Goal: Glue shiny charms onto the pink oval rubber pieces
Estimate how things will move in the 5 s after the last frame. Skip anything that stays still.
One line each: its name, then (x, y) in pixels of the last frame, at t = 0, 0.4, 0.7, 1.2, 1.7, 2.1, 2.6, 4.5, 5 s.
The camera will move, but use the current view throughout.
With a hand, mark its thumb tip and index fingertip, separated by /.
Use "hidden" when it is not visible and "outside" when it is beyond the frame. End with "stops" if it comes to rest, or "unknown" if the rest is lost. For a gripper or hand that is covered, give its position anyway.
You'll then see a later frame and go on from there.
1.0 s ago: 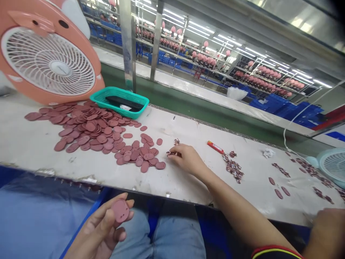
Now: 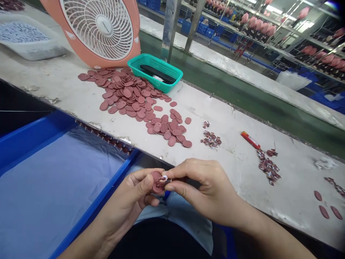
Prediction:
pink oval rubber piece: (157, 182) (157, 184) (157, 188) (155, 195) (150, 188) (150, 190) (151, 187) hidden hidden
shiny charm: (163, 180) (161, 186) (161, 193) (163, 211) (156, 191) (157, 191) (155, 190) hidden hidden
left hand: (159, 176)/(164, 177) (156, 177)/(161, 177) (156, 180)/(161, 180) (158, 194)/(161, 186) (149, 182)/(157, 181) (150, 184)/(159, 185) (151, 180)/(157, 181) (62, 117)/(65, 121) unknown
right hand: (166, 186)/(162, 183) (164, 190)/(158, 190) (164, 197)/(158, 196) (168, 209)/(161, 205) (160, 201)/(155, 174) (156, 209)/(152, 174) (157, 194)/(153, 194) unknown

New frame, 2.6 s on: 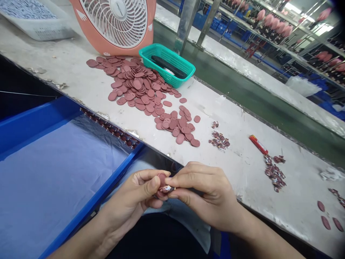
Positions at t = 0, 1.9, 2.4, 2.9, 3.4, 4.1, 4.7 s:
translucent glue bottle with needle tip: (210, 108) (210, 108) (210, 108) (213, 105) (245, 120) (199, 188) (249, 190)
pink oval rubber piece: hidden hidden hidden hidden (162, 120) (182, 196) (173, 169)
left hand: (163, 178)/(167, 178) (68, 104)/(70, 108) unknown

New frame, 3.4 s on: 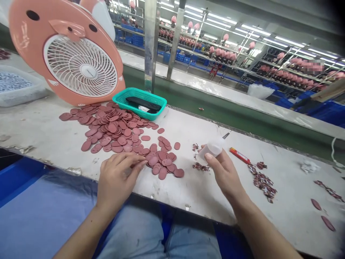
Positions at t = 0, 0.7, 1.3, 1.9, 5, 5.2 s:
translucent glue bottle with needle tip: (212, 149) (186, 241) (234, 230) outside (187, 152) (187, 152)
pink oval rubber piece: (141, 161) (170, 258) (154, 224) (153, 236) hidden (148, 225)
left hand: (144, 161)/(145, 161) outside (154, 218)/(158, 210) (155, 238)/(157, 220) unknown
right hand: (206, 153)/(202, 150) outside/(175, 242) (223, 237)/(216, 206) outside/(199, 237) (202, 165)/(197, 166) (199, 172)/(197, 170)

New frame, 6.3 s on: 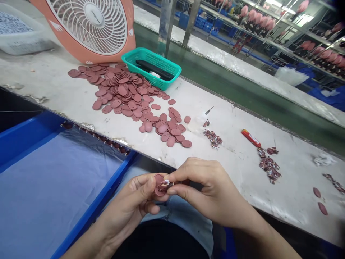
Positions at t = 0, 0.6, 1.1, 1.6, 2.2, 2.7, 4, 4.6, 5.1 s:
translucent glue bottle with needle tip: (199, 122) (199, 122) (199, 122) (199, 122) (199, 122) (199, 122) (199, 122) (205, 139) (182, 168)
pink oval rubber piece: (160, 185) (156, 184) (152, 185) (150, 185) (134, 151) (81, 142) hidden hidden hidden
shiny charm: (166, 183) (158, 189) (157, 186) (153, 188) (127, 161) (70, 148) hidden hidden hidden
pink oval rubber piece: hidden hidden hidden hidden hidden hidden hidden (143, 129) (158, 180)
left hand: (160, 177)/(165, 186) (158, 178)/(162, 181) (153, 181)/(158, 183) (152, 185)/(155, 181) (131, 169)/(129, 167) (78, 143)/(80, 148) (103, 129)/(93, 121) (137, 127)/(143, 131) (160, 186)/(161, 171)
right hand: (166, 187)/(163, 188) (162, 191)/(158, 193) (158, 203)/(153, 174) (157, 191)/(152, 191) (136, 166)/(133, 156) (115, 184)/(108, 182) (196, 129)/(210, 121) (197, 137)/(195, 135) (164, 178)/(170, 162)

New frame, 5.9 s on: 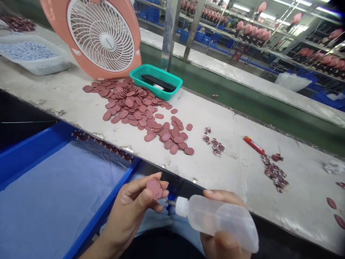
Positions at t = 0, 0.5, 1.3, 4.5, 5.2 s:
translucent glue bottle with needle tip: (218, 219) (213, 216) (217, 213) (199, 116) (199, 116)
pink oval rubber piece: (154, 189) (155, 190) (154, 190) (150, 180) (167, 200)
shiny charm: hidden hidden hidden (213, 185) (175, 197)
left hand: (157, 187)/(158, 177) (159, 187)/(159, 178) (158, 189)/(158, 180) (150, 176)/(150, 170) (167, 193)/(170, 206)
right hand: (222, 238)/(209, 198) (212, 224)/(204, 194) (219, 216)/(209, 192) (214, 191)/(210, 184) (175, 203)/(173, 199)

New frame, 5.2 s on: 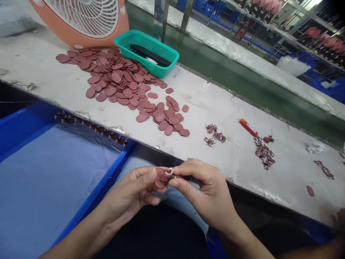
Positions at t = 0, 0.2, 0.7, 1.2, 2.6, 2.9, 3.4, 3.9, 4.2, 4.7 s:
pink oval rubber piece: (160, 178) (161, 178) (157, 180) (155, 189) (145, 180) (145, 179) (142, 179) (136, 150) (116, 150) (54, 126)
shiny charm: (168, 174) (167, 176) (163, 182) (160, 201) (148, 184) (147, 183) (144, 182) (126, 163) (103, 157) hidden
left hand: (160, 170)/(163, 183) (161, 170)/(167, 178) (160, 173)/(166, 177) (158, 184)/(165, 193) (145, 174)/(154, 178) (144, 174)/(153, 176) (142, 173)/(150, 176) (130, 171)/(127, 169) (112, 155)/(118, 161) (64, 124)/(62, 126)
right hand: (168, 180)/(166, 176) (169, 182)/(164, 177) (165, 187)/(159, 182) (166, 202)/(150, 192) (153, 186)/(148, 181) (152, 186)/(147, 180) (149, 184)/(143, 182) (140, 169)/(132, 161) (117, 168)/(110, 162) (157, 159)/(148, 159)

